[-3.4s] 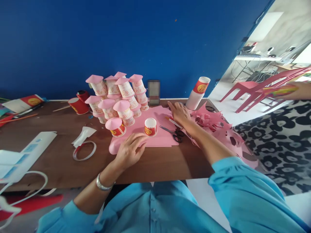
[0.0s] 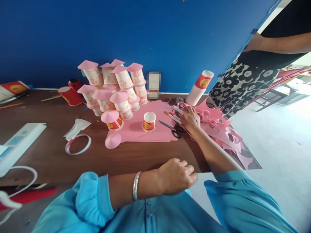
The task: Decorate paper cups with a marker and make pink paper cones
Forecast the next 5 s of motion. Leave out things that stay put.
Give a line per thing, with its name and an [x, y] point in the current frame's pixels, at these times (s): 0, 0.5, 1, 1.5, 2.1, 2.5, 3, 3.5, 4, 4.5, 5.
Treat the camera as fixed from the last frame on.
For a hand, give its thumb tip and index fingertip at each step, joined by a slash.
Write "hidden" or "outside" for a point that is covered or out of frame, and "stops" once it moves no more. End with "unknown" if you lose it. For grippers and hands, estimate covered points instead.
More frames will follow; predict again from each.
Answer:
white and blue glue tube: [178, 110] [180, 106] [182, 93] [161, 116] [170, 112] [167, 117] [158, 129] [156, 128] [157, 129] [157, 129] [170, 114]
small clear glue cap: [174, 107] [175, 101] [182, 80] [150, 115] [157, 128] [161, 135] stops
left hand: [188, 177]/[187, 179] [180, 158]/[185, 153] [185, 120]/[186, 123] [158, 121]/[155, 113] [159, 137]/[162, 136] [164, 137]/[162, 129] [163, 130]/[160, 129] [161, 130]/[158, 129] [161, 131]/[158, 129] [162, 130]/[158, 129] [157, 126]/[144, 110]
right hand: [180, 114]/[179, 111] [183, 107]/[182, 110] [184, 102]/[178, 107] [169, 118]/[165, 121] [179, 112]/[174, 111] [172, 119]/[173, 117] [167, 125]/[169, 135] [165, 124]/[167, 136] [166, 123]/[166, 136] [164, 126]/[162, 132] [175, 113]/[173, 116]

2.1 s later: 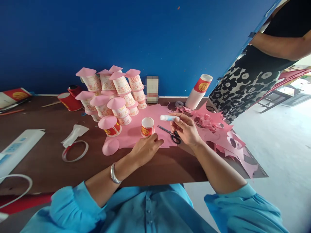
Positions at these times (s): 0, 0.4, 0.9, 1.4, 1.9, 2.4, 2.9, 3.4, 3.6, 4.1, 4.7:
white and blue glue tube: [168, 118] [165, 123] [156, 135] [154, 135] [155, 136] [155, 135] [168, 119] [172, 120] [171, 122] [167, 128] [169, 126]
small clear glue cap: [156, 134] [160, 141] stops
short red paper cup with open top: [148, 127] [148, 127] [148, 127] [148, 127] [148, 127] [148, 127] [146, 126] [150, 128] [151, 131] [154, 134] [154, 134]
left hand: [158, 143]/[161, 141] [163, 143]/[161, 134] [161, 137]/[158, 136] [159, 136]/[156, 135] [159, 137]/[156, 135] [160, 137]/[156, 135] [155, 133]/[142, 116] [153, 133]/[149, 122] [152, 135]/[150, 123] [149, 138]/[153, 127] [149, 139]/[153, 127]
right hand: [176, 118]/[172, 117] [170, 126]/[171, 123] [165, 131]/[167, 141] [163, 130]/[165, 142] [163, 130]/[165, 142] [161, 133]/[161, 138] [173, 120]/[172, 121] [171, 120]/[172, 118] [168, 123]/[171, 120] [164, 130]/[165, 128] [166, 127]/[167, 126]

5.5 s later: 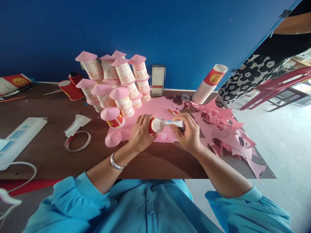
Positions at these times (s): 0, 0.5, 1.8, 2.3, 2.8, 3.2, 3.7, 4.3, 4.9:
white and blue glue tube: [173, 123] [174, 122] [172, 127] [170, 129] [169, 130] [165, 134] [165, 135] [163, 137] [168, 134]
short red paper cup with open top: [155, 126] [154, 125] [151, 122] [153, 123] [153, 122] [152, 121] [154, 122] [156, 123] [157, 125]
left hand: [152, 131]/[155, 119] [153, 128]/[153, 117] [151, 124]/[150, 114] [150, 126]/[152, 115] [150, 125]/[151, 114] [149, 124]/[151, 113] [150, 124]/[152, 114] [150, 125]/[154, 116] [154, 125]/[156, 117]
right hand: [170, 123]/[172, 123] [171, 123]/[173, 123] [167, 129]/[168, 127] [165, 131]/[166, 128] [165, 132]/[166, 129] [162, 136]/[162, 132] [161, 138]/[160, 133] [161, 139]/[161, 134] [162, 136]/[164, 132]

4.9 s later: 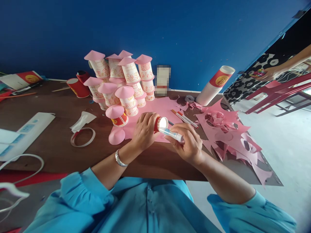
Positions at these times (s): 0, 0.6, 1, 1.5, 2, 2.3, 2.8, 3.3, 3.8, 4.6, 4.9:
white and blue glue tube: [172, 134] [173, 132] [176, 129] [179, 127] [180, 126] [175, 132] [173, 134] [178, 124] [183, 120] stops
short red paper cup with open top: [161, 124] [162, 126] [163, 127] [163, 128] [164, 128] [164, 128] [163, 127] [158, 123] [159, 126] [164, 131] [166, 133]
left hand: [158, 125]/[160, 116] [159, 127]/[161, 118] [159, 127]/[162, 119] [158, 127]/[163, 120] [158, 128]/[163, 120] [158, 127]/[163, 120] [159, 128]/[162, 120] [163, 131]/[158, 119] [160, 132]/[159, 120] [160, 137]/[166, 125] [161, 138]/[167, 126]
right hand: [166, 136]/[168, 132] [168, 133]/[170, 129] [170, 131]/[172, 128] [172, 129]/[174, 126] [174, 126]/[176, 125] [170, 132]/[172, 130] [169, 135]/[172, 132] [179, 123]/[177, 123] [179, 120]/[182, 120] [175, 122]/[180, 124] [177, 120]/[182, 122]

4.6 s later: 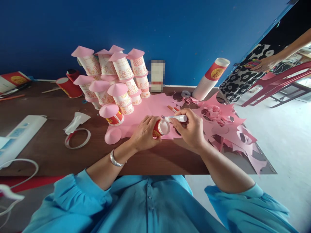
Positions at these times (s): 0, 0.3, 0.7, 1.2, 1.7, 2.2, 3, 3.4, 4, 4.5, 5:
white and blue glue tube: [176, 118] [177, 117] [176, 118] [176, 118] [177, 116] [176, 118] [176, 118] [175, 118] [173, 121] [177, 111] [153, 114]
short red paper cup with open top: [161, 128] [162, 130] [162, 129] [162, 129] [162, 130] [162, 129] [162, 130] [163, 131] [162, 130] [150, 117] [156, 122]
left hand: [156, 134]/[162, 122] [158, 135]/[163, 123] [157, 135]/[163, 122] [157, 135]/[163, 122] [157, 136]/[163, 123] [157, 135]/[163, 123] [158, 136]/[163, 123] [158, 136]/[164, 124] [158, 136]/[165, 124] [154, 124]/[149, 108] [160, 117]/[157, 107]
right hand: [171, 118]/[176, 120] [172, 115]/[177, 117] [170, 116]/[176, 119] [169, 117]/[176, 118] [171, 114]/[177, 117] [170, 117]/[175, 119] [171, 117]/[175, 118] [170, 118]/[174, 119] [166, 123]/[172, 122] [179, 110]/[178, 110] [162, 113]/[160, 113]

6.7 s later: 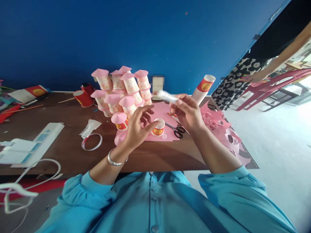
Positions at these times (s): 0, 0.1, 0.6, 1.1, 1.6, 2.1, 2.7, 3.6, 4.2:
white and blue glue tube: [168, 98] [185, 87] [204, 86] [168, 99] [166, 101] [173, 103] [174, 107] [172, 107] [171, 109]
small clear glue cap: [164, 136] [164, 136] [171, 137] [156, 100] [154, 100] [168, 103] [169, 107] [167, 108] [166, 109]
short red paper cup with open top: [158, 127] [158, 127] [158, 127] [158, 127] [158, 127] [158, 127] [157, 127] [148, 121] [148, 122]
left hand: [161, 124]/[158, 115] [162, 134]/[164, 131] [170, 137]/[171, 135] [159, 99]/[155, 102] [158, 101]/[154, 99] [157, 124]/[153, 111] [159, 132]/[158, 120] [151, 125]/[148, 116] [151, 125]/[148, 117]
right hand: [177, 101]/[173, 102] [192, 90]/[185, 93] [210, 84]/[198, 88] [178, 95]/[172, 96] [171, 101]/[167, 101] [171, 102]/[173, 102] [174, 106]/[174, 106] [173, 106]/[173, 107] [172, 110]/[172, 109]

